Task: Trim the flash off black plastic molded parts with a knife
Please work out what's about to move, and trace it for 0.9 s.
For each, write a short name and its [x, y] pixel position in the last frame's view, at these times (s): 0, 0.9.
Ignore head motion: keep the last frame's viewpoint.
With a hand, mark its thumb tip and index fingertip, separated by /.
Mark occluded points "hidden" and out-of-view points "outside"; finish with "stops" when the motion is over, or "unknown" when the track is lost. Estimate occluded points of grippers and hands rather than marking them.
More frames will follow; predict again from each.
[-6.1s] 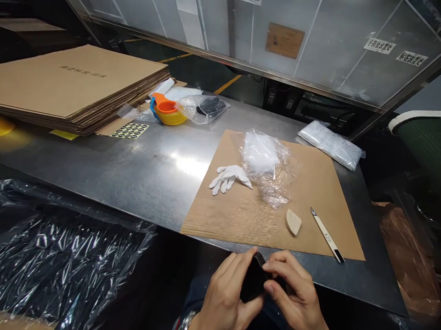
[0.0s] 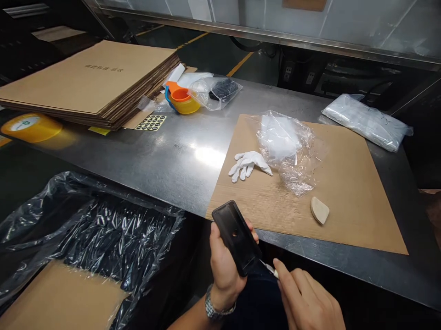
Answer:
cream-handled utility knife: [293, 287] [307, 294]
right hand: [284, 282]/[275, 262] [294, 282]/[280, 261]

